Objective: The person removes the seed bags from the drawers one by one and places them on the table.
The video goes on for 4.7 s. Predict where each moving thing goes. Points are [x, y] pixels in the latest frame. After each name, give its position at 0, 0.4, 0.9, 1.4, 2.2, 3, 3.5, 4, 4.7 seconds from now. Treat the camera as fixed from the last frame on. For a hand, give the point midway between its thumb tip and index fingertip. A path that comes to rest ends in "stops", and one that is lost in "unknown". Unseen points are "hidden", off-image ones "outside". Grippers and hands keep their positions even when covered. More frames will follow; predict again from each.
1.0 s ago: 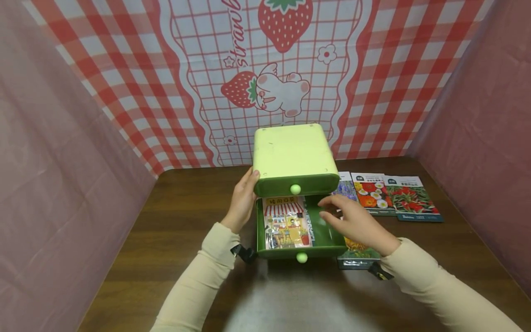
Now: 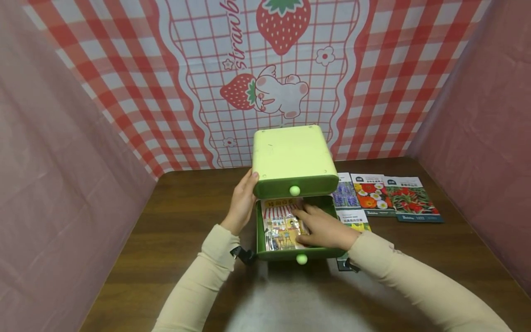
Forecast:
pink seed packet with striped awning illustration: [283, 224] [282, 225] [282, 225] [282, 225] [283, 224] [284, 224] [286, 224] [292, 222] [307, 230]
right hand: [298, 223] [297, 222] [296, 217] [299, 211] [306, 212] [302, 221] [303, 217] [311, 217] [324, 222]

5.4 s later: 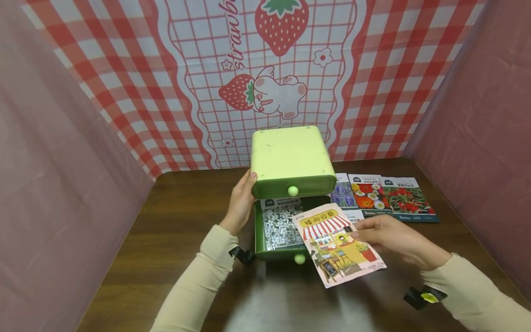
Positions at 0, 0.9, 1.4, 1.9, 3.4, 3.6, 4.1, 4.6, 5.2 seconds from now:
pink seed packet with striped awning illustration: [337, 244] [380, 221] [385, 228] [388, 232] [385, 237] [385, 236] [383, 231] stops
right hand: [352, 233] [402, 219] unknown

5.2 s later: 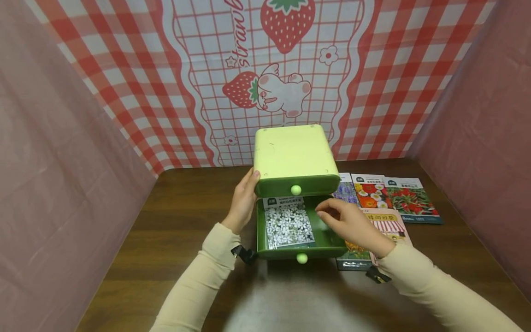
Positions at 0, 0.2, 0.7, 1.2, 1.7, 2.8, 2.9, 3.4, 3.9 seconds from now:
right hand: [321, 212] [313, 214] [306, 214] [300, 219] [298, 219] [298, 211] [298, 211] [304, 205] [305, 212]

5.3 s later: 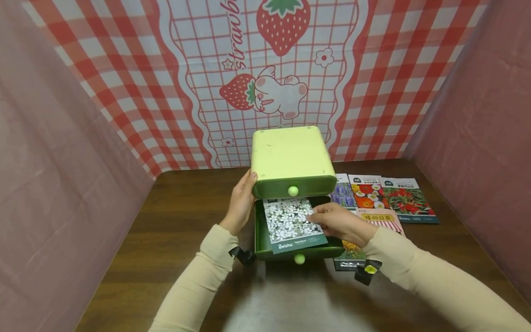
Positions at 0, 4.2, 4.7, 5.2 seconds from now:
seed packet with white flowers: [293, 224] hidden [419, 238] [419, 238]

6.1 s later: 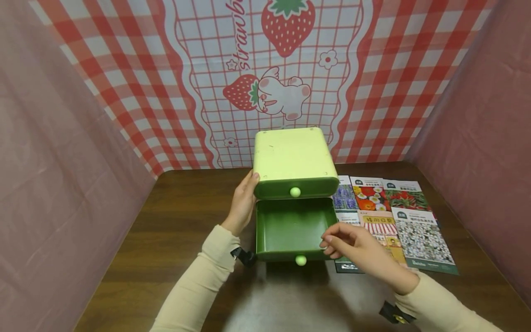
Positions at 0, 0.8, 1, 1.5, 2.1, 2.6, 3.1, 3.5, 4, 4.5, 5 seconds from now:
green plastic drawer with round knob: [299, 232] [299, 232] [299, 232] [298, 233] [298, 232] [298, 226] [297, 221] [296, 216] [295, 209] [294, 205] [295, 204]
right hand: [328, 238] [304, 272] [302, 272] [301, 260] [300, 257] [298, 251] [297, 241] [296, 229] [294, 216] [294, 209] [293, 209]

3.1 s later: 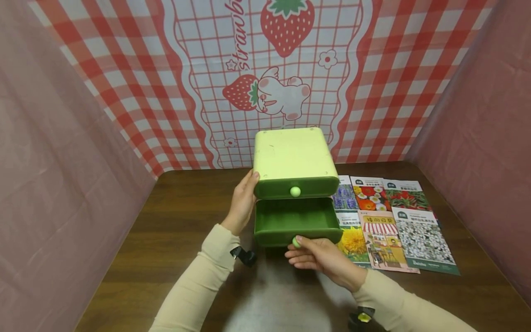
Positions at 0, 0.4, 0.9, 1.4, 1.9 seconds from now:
green plastic drawer with round knob: [297, 221] [296, 216] [295, 210] [294, 205] [295, 204]
right hand: [297, 241] [296, 229] [294, 216] [294, 210] [293, 209]

